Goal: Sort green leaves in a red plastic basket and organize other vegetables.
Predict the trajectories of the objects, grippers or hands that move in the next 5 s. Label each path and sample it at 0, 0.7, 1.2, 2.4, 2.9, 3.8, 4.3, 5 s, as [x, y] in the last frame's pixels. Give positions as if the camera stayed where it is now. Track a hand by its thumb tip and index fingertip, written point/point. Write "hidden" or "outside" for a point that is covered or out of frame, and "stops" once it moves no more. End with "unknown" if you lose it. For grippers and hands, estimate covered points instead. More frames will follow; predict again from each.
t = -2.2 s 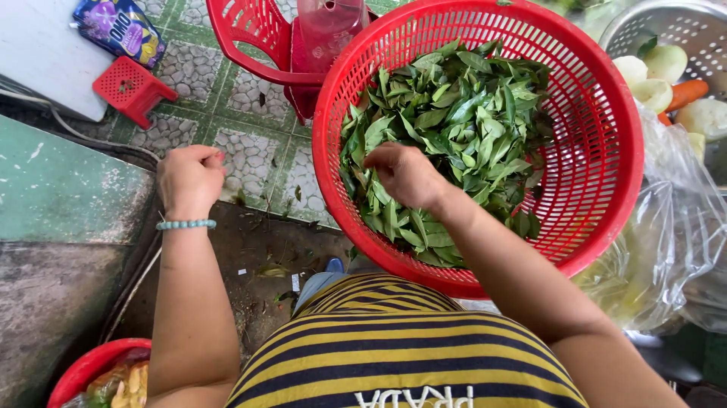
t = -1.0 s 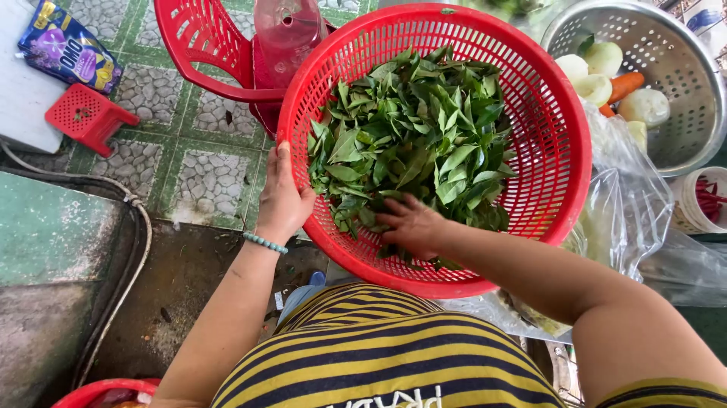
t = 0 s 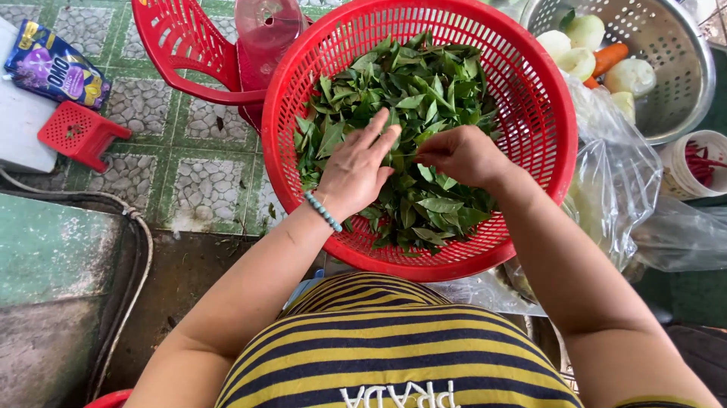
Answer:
pile of green leaves: [400, 130] [399, 136] [400, 132] [400, 132] [400, 132] [409, 144] [403, 143] [398, 129]
wilted brownish leaf: hidden hidden hidden [343, 142] [298, 168] hidden hidden hidden
left hand: [382, 170]/[394, 127] [199, 173]/[151, 158] [396, 153]/[393, 126] [322, 138]/[330, 133] [277, 173]/[284, 157] [299, 191]/[241, 150] [306, 191]/[250, 151] [331, 155]/[329, 150]
right hand: [422, 160]/[418, 154] [430, 170]/[441, 151] [422, 182]/[418, 166] [368, 211]/[366, 204] [376, 182]/[369, 173] [449, 161]/[445, 126] [437, 178]/[439, 172] [370, 155]/[375, 155]

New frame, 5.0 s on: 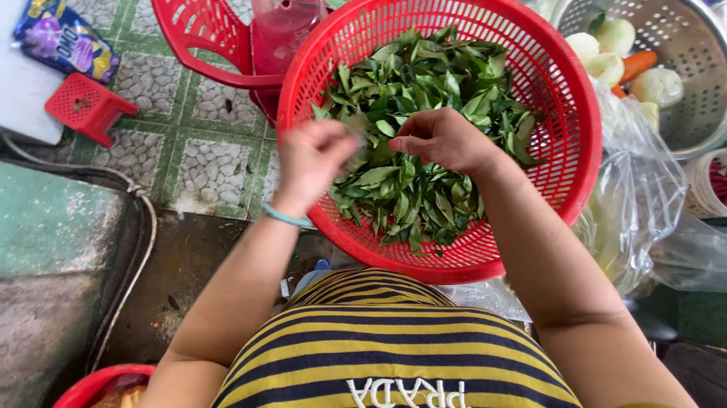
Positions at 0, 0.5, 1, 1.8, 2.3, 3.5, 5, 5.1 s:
pile of green leaves: [423, 119] [420, 129] [424, 125] [436, 133] [428, 139] [411, 151] [418, 156] [418, 146]
left hand: [353, 141]/[351, 135] [233, 159]/[201, 140] [375, 167]/[367, 144] [326, 167]/[324, 130] [371, 194]/[375, 193] [326, 180]/[271, 149] [416, 189]/[416, 184] [434, 194]/[435, 187]
right hand: [393, 144]/[397, 144] [343, 166]/[335, 151] [404, 161]/[401, 159] [360, 147]/[356, 89] [413, 175]/[398, 153] [433, 101]/[476, 70] [397, 114]/[395, 90] [416, 98]/[418, 76]

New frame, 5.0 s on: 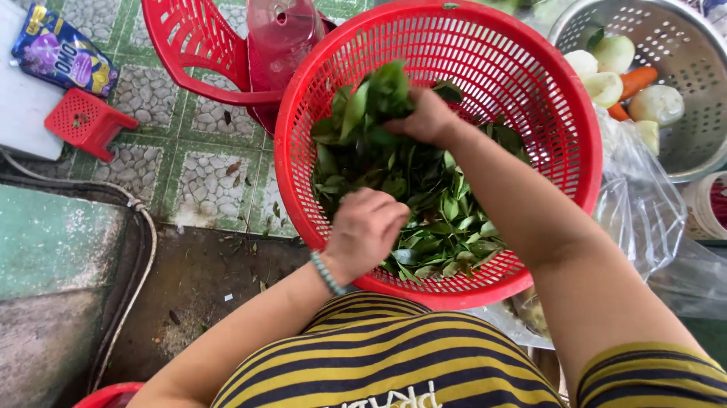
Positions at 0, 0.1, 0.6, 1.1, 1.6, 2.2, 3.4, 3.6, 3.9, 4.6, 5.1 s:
pile of green leaves: [409, 176] [408, 166] [425, 162] [421, 161] [416, 173] [416, 173] [416, 173] [416, 173] [416, 173] [416, 173] [399, 174]
narrow olive leaf: hidden hidden hidden hidden [411, 186] [148, 146] hidden hidden hidden hidden hidden
small yellowed leaf: hidden hidden hidden hidden hidden hidden [411, 131] [396, 129] [357, 130] hidden hidden
left hand: [403, 219]/[403, 213] [423, 220]/[424, 214] [411, 176]/[414, 174] [420, 200]/[418, 196] [399, 186]/[391, 184] [161, 180]/[183, 189] [409, 121]/[409, 124] [390, 112]/[390, 117] [345, 114]/[348, 115] [194, 159]/[160, 146] [371, 136]/[329, 129]
right hand: [386, 135]/[383, 110] [404, 119]/[406, 95] [480, 109]/[505, 67] [492, 143]/[524, 108] [500, 141]/[525, 116] [502, 136]/[523, 121] [471, 125]/[472, 128] [452, 136]/[450, 128] [465, 124]/[465, 124] [377, 123]/[378, 90] [427, 143]/[449, 116]

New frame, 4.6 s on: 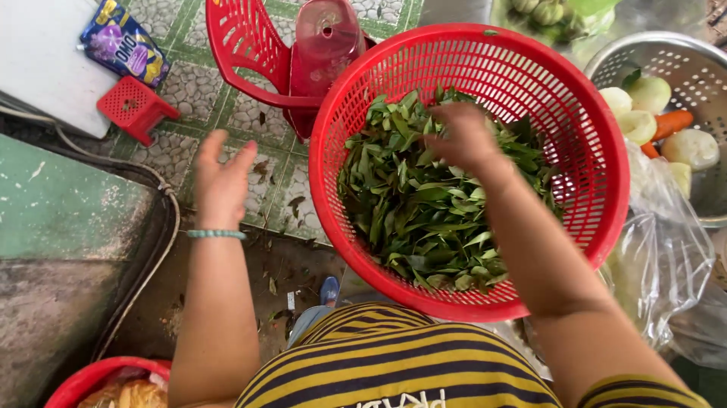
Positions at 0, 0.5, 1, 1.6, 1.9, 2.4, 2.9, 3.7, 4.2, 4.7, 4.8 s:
pile of green leaves: [437, 193] [432, 191] [437, 173] [448, 181] [463, 184] stops
left hand: [253, 150]/[224, 134] [410, 153]/[370, 141] [414, 132]/[420, 130] [389, 135]/[369, 104] [402, 167]/[391, 163] [385, 154]/[390, 150] [389, 166]/[386, 163] [399, 169]/[401, 156] [397, 169]/[394, 164] [418, 178]/[438, 169] [430, 206]/[444, 203]
right hand: [423, 139]/[428, 110] [461, 166]/[486, 144] [458, 160]/[445, 137] [512, 281]/[488, 245] [517, 237]/[514, 202] [464, 253]/[442, 245] [503, 213]/[497, 206] [484, 220]/[479, 205] [494, 215]/[494, 206] [473, 228]/[462, 223] [455, 236]/[460, 220]

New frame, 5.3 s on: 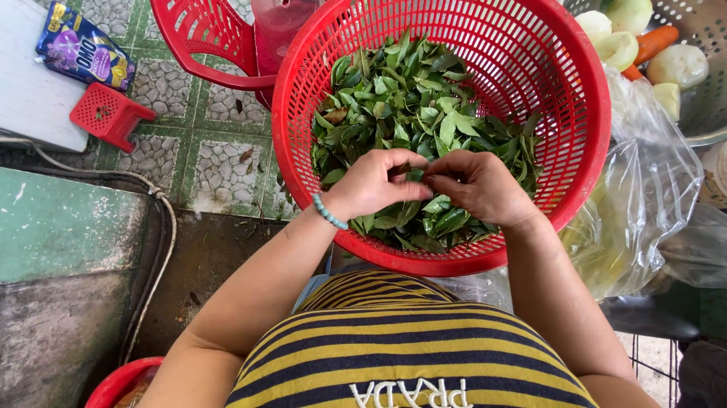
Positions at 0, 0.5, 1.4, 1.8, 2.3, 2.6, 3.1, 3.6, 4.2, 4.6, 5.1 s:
pile of green leaves: [415, 136] [415, 136] [415, 136] [415, 136] [415, 136] [401, 159] [409, 174] [416, 178] [434, 176] stops
left hand: [424, 201]/[427, 168] [415, 179]/[405, 160] [315, 115]/[325, 106] [329, 116]/[337, 116] [257, 127]/[245, 86] [227, 161]/[199, 144] [302, 175]/[268, 155] [309, 173]/[272, 151] [418, 158]/[398, 120] [478, 131]/[482, 124] [345, 68]/[344, 58]
right hand: [430, 182]/[426, 177] [416, 173]/[411, 161] [441, 212]/[432, 200] [446, 205]/[445, 201] [316, 273]/[294, 222] [397, 102]/[415, 70] [326, 190]/[335, 128] [462, 156]/[434, 125] [506, 236]/[489, 211] [500, 235]/[481, 220] [492, 241]/[477, 204]

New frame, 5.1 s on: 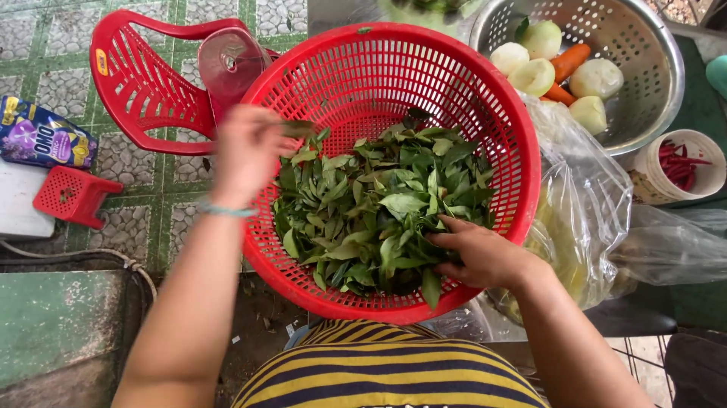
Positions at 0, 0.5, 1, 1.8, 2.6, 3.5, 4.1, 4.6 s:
pile of green leaves: [384, 210] [384, 210] [384, 210] [384, 210] [375, 210] [376, 222] [370, 184] [369, 197]
left hand: [277, 126]/[274, 118] [230, 170]/[232, 165] [371, 224]/[369, 216] [398, 216]/[388, 200] [213, 209]/[190, 190] [346, 226]/[344, 223] [355, 167]/[354, 139] [302, 177]/[283, 147]
right hand: [443, 272]/[425, 236] [448, 181]/[456, 155] [446, 180]/[440, 173] [389, 178]/[384, 172] [378, 296]/[359, 262] [378, 194]/[393, 181] [398, 188]/[387, 143] [449, 242]/[440, 213]

